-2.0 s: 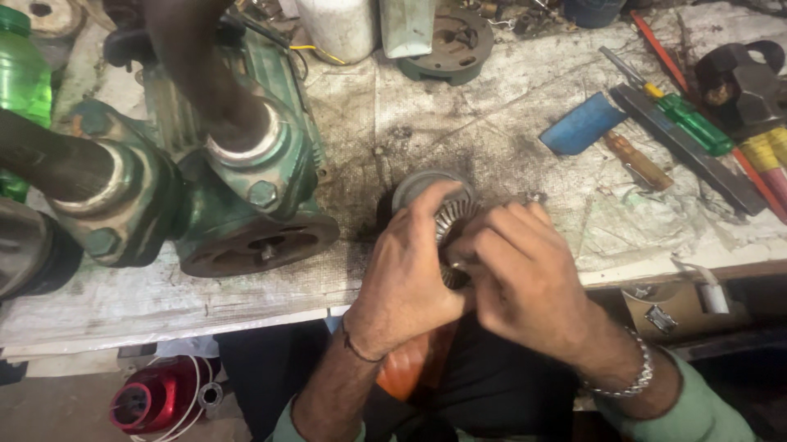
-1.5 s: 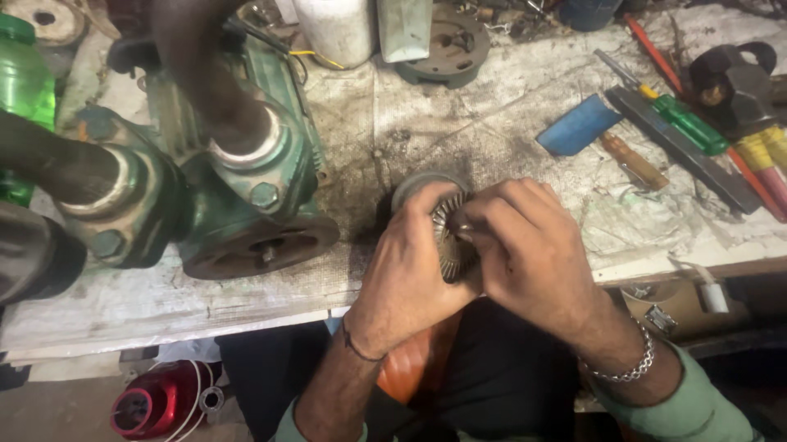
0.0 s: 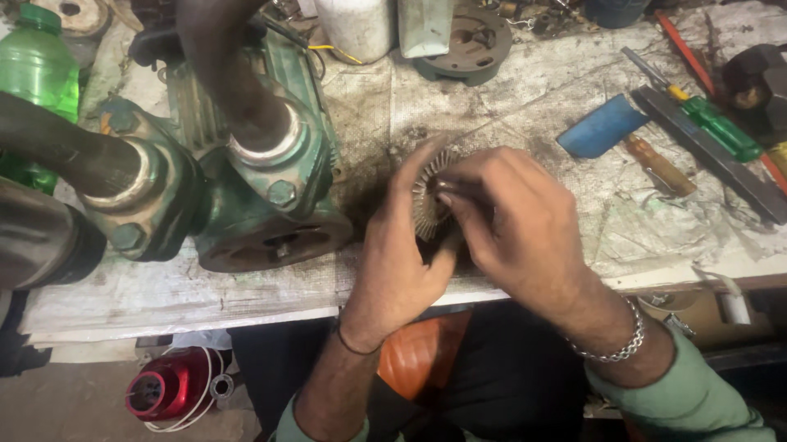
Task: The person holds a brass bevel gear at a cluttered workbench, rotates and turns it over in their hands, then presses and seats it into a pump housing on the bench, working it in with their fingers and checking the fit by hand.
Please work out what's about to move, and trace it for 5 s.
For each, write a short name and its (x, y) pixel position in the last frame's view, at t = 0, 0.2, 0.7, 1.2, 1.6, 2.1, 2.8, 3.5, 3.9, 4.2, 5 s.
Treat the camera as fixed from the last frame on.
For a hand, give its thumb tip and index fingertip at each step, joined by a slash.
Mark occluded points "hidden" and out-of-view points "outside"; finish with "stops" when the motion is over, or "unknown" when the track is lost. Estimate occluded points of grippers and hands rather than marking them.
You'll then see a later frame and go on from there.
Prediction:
brass toothed gear wheel: (435, 196) (441, 196) (452, 195) (459, 191) (453, 200) (453, 203) (451, 198) (447, 199) (450, 195) (445, 198) (453, 200)
folded piece of sandpaper: (457, 195) (453, 202) (457, 202) (463, 200) (451, 227) (454, 224) (461, 217) (459, 221) (475, 199) (460, 223) (473, 208)
left hand: (458, 236)/(429, 138) (455, 240)/(425, 137) (463, 245)/(438, 139) (464, 247)/(452, 147) (463, 245)/(447, 152) (463, 243)/(449, 150) (458, 244)/(448, 150) (455, 245)/(442, 155) (453, 244)/(442, 154) (458, 243)/(442, 156) (451, 245)/(448, 156)
right hand: (453, 198)/(456, 176) (447, 205)/(449, 189) (459, 206)/(465, 190) (467, 209)/(468, 193) (460, 238)/(455, 223) (460, 238)/(457, 219) (457, 227)/(459, 210) (450, 231)/(456, 211) (464, 210)/(469, 193) (453, 231)/(458, 209) (460, 224)/(460, 206)

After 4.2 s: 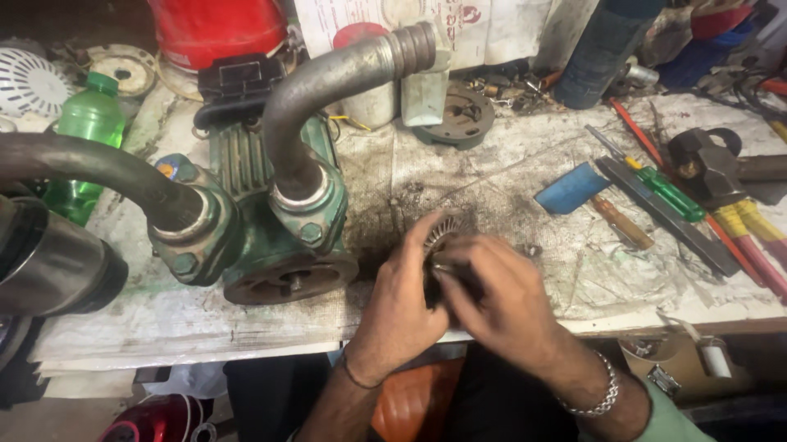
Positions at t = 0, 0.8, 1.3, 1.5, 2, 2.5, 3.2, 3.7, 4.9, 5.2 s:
brass toothed gear wheel: (439, 246) (446, 248) (447, 246) (445, 246) (447, 258) (460, 265) (443, 252) (445, 258) (443, 236) (447, 237)
folded piece of sandpaper: (453, 269) (465, 255) (471, 246) (461, 261) (476, 236) (490, 265) (467, 277) (466, 262) (459, 258) (465, 256)
left hand: (451, 288)/(437, 208) (445, 289)/(443, 209) (447, 287)/(445, 203) (447, 291)/(443, 203) (456, 303)/(445, 203) (476, 316)/(439, 206) (427, 287)/(427, 203) (422, 274)/(443, 211) (400, 219)/(452, 177) (403, 213)/(458, 171)
right hand: (446, 275)/(451, 256) (453, 269)/(453, 253) (457, 256)/(465, 239) (449, 273)/(455, 254) (468, 246)/(474, 223) (478, 267)/(480, 254) (453, 281)/(453, 270) (457, 267)/(466, 254) (454, 266)/(459, 241) (458, 263)/(462, 237)

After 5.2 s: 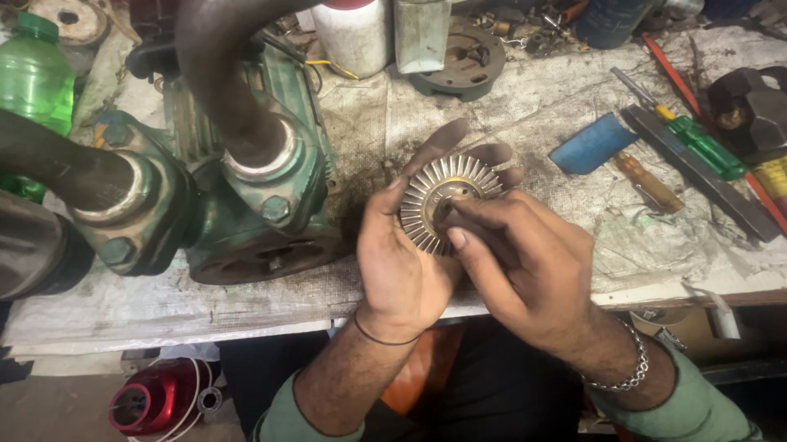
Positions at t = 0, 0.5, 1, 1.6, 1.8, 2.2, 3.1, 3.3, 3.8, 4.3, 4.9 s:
brass toothed gear wheel: (448, 203) (448, 206) (421, 187) (439, 203) (441, 210) (438, 217) (439, 222) (438, 217) (442, 215) (433, 218) (428, 216)
folded piece of sandpaper: (467, 223) (484, 215) (514, 189) (473, 214) (471, 216) (464, 234) (468, 230) (465, 239) (465, 228) (459, 217) (528, 217)
left hand: (399, 176)/(460, 125) (391, 182)/(455, 122) (349, 160)/(430, 120) (439, 191)/(473, 148) (434, 182)/(471, 152) (436, 184)/(452, 135) (434, 183)/(446, 136) (431, 182)/(443, 136) (436, 183)/(450, 141) (426, 184)/(438, 137) (419, 197)/(435, 144)
right hand: (460, 231)/(465, 202) (484, 228)/(497, 192) (504, 201)/(515, 165) (468, 227)/(475, 206) (465, 225)/(474, 211) (458, 239)/(460, 228) (466, 233)/(467, 226) (460, 249)/(459, 239) (457, 240)/(460, 217) (457, 226)/(459, 207) (543, 213)/(519, 186)

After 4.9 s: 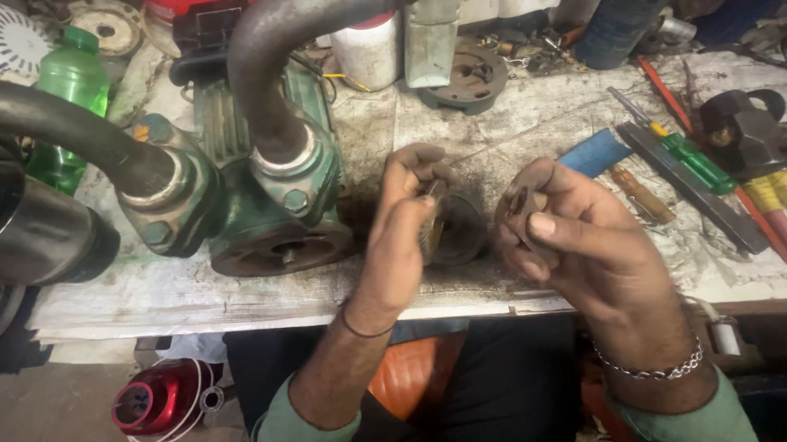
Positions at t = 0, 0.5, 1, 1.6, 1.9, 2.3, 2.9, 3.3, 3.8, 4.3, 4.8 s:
folded piece of sandpaper: (526, 223) (524, 223) (500, 214) (483, 212) (512, 191) (494, 202) (477, 226) (455, 235) (470, 242) stops
left hand: (424, 203)/(440, 154) (417, 176)/(438, 159) (412, 175)/(431, 158) (430, 178)/(439, 162) (489, 217)/(474, 164) (482, 217)/(467, 160) (423, 176)/(444, 153) (405, 178)/(425, 158) (419, 180)/(432, 156) (423, 178)/(435, 154) (422, 185)/(429, 153)
right hand: (540, 220)/(518, 194) (539, 207)/(486, 186) (512, 208)/(478, 173) (503, 225)/(504, 211) (524, 211)/(545, 198) (514, 213)/(525, 211) (475, 236)/(470, 221) (454, 262)/(449, 242) (461, 251)/(466, 219) (459, 253)/(466, 219) (456, 250)/(468, 235)

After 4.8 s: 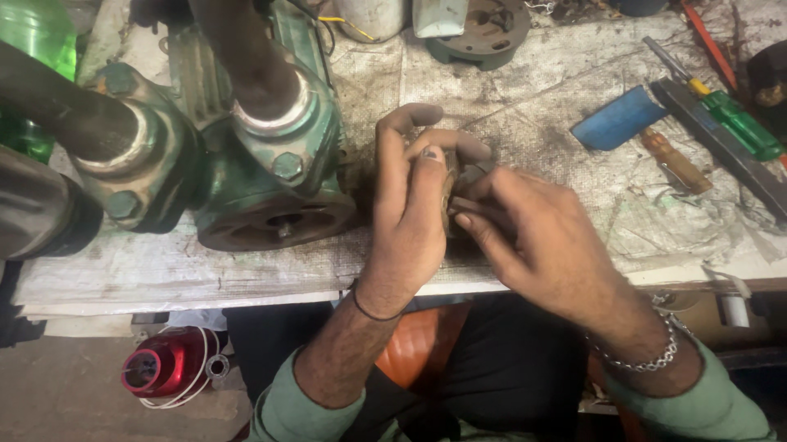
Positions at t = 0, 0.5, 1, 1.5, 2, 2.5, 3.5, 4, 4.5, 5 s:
folded piece of sandpaper: (476, 210) (471, 224) (479, 208) (470, 216) (465, 227) (477, 204) (466, 215) (466, 217) (464, 206) (457, 217)
left hand: (429, 151)/(438, 114) (426, 157)/(432, 115) (425, 145)/(435, 112) (422, 152)/(433, 117) (413, 144)/(436, 131) (414, 137)/(444, 117) (425, 144)/(440, 117) (421, 146)/(435, 121) (413, 150)/(425, 123) (414, 148)/(426, 122)
right hand: (465, 221)/(478, 205) (462, 235)/(473, 227) (469, 216)/(474, 192) (465, 229)/(467, 205) (458, 238)/(453, 217) (470, 211)/(478, 202) (466, 221)/(473, 212) (451, 225)/(455, 210) (445, 208)/(456, 202) (453, 229)/(456, 215)

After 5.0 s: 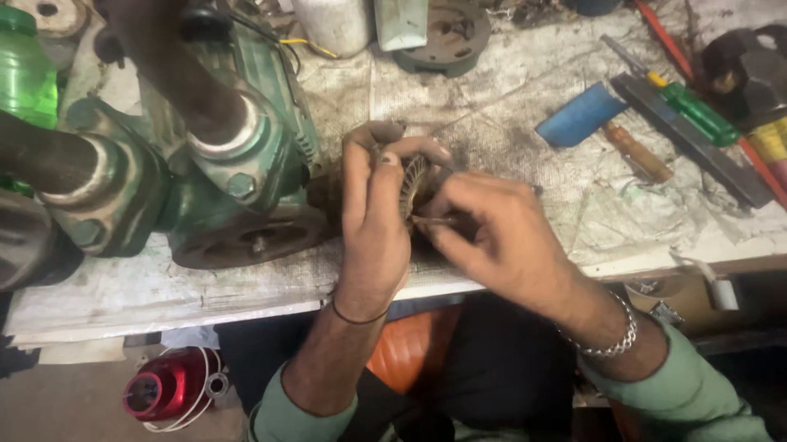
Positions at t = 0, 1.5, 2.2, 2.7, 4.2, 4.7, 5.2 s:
folded piece of sandpaper: (437, 221) (433, 227) (433, 229) (433, 231) (436, 231) (453, 211) (437, 231)
left hand: (389, 158)/(399, 131) (399, 156)/(409, 131) (410, 160)/(416, 121) (401, 168)/(406, 118) (391, 172)/(406, 123) (402, 179)/(421, 124) (386, 141)/(411, 116)
right hand: (434, 233)/(435, 220) (441, 234)/(452, 222) (447, 238)/(453, 235) (442, 238)/(447, 224) (431, 237)/(435, 226) (451, 223)/(451, 208) (435, 240)/(436, 231)

